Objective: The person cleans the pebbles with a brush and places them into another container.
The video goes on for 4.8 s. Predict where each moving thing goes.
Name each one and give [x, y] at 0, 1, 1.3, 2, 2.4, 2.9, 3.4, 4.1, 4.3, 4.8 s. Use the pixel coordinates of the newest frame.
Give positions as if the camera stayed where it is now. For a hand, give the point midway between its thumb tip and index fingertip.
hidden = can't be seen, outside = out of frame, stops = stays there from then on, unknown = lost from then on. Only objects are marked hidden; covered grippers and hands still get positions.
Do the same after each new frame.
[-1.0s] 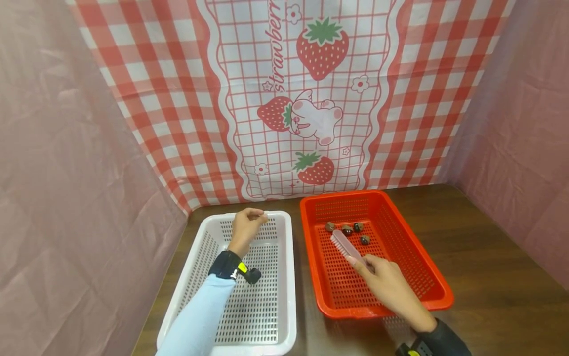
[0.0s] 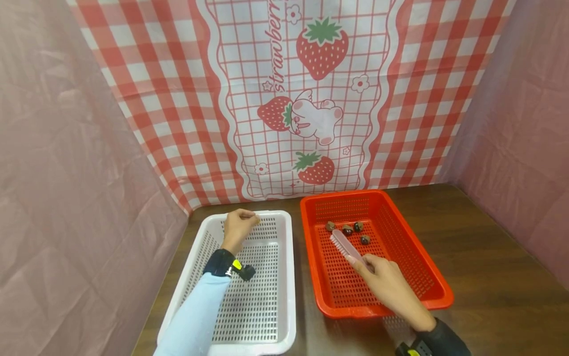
pink scrub brush: [348, 247] [348, 247] [349, 245] [349, 245] [348, 247] [348, 248] [349, 247] [380, 229] [387, 228] [385, 231]
left hand: [262, 216] [252, 221] [249, 223] [243, 231] [241, 234] [239, 237] [239, 239] [320, 219] [357, 223] [372, 237]
right hand: [358, 266] [360, 266] [359, 264] [359, 264] [359, 266] [360, 268] [360, 266] [381, 245] [390, 244] [389, 247]

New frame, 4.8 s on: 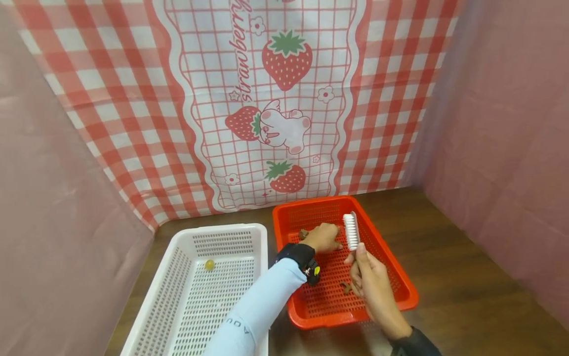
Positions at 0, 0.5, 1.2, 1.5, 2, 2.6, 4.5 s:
pink scrub brush: [354, 237] [350, 238] [343, 239] [330, 244] [330, 246] [329, 245] [322, 246]
dark blue pebble: hidden hidden [326, 244] [313, 245] [317, 247] [316, 244] hidden
left hand: [344, 243] [344, 246] [336, 242] [321, 247] [323, 246] [328, 244] unknown
right hand: [358, 253] [356, 254] [349, 254] [336, 258] [337, 258] [338, 262] [330, 263]

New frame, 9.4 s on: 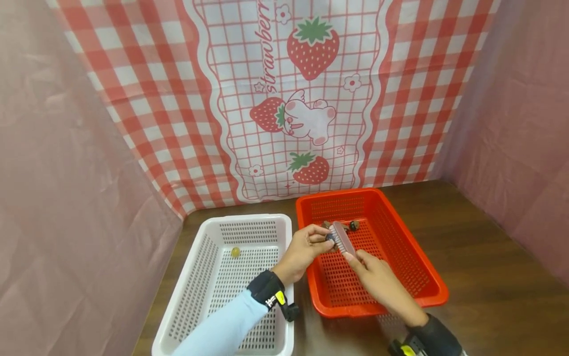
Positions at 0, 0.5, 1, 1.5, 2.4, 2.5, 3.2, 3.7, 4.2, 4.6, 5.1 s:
right hand: [350, 257] [350, 262] [350, 258] [354, 260] [359, 258] [360, 257] [360, 261] [360, 262] [358, 264] [357, 259] [359, 265]

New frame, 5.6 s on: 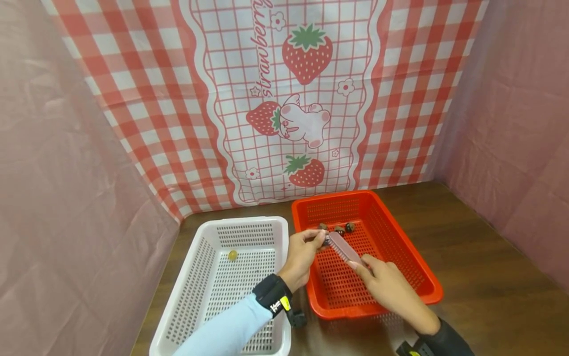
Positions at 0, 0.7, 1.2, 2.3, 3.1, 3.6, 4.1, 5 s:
left hand: [331, 231] [334, 233] [338, 238] [346, 246] [342, 237] stops
right hand: [358, 268] [352, 260] [354, 262] [356, 264] [358, 263] [356, 261] [355, 260] [351, 257]

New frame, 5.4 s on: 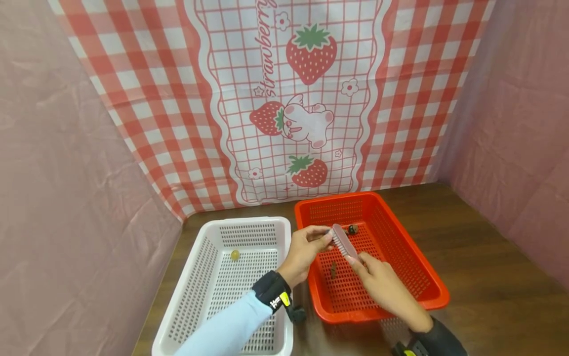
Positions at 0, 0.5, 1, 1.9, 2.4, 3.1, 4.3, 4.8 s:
dark blue pebble: [332, 235] [331, 234] [332, 233] [329, 233] [332, 234] [297, 230] [277, 223] [267, 221]
left hand: [338, 233] [338, 233] [339, 232] [339, 231] [339, 234] [308, 229] [286, 222] [276, 223]

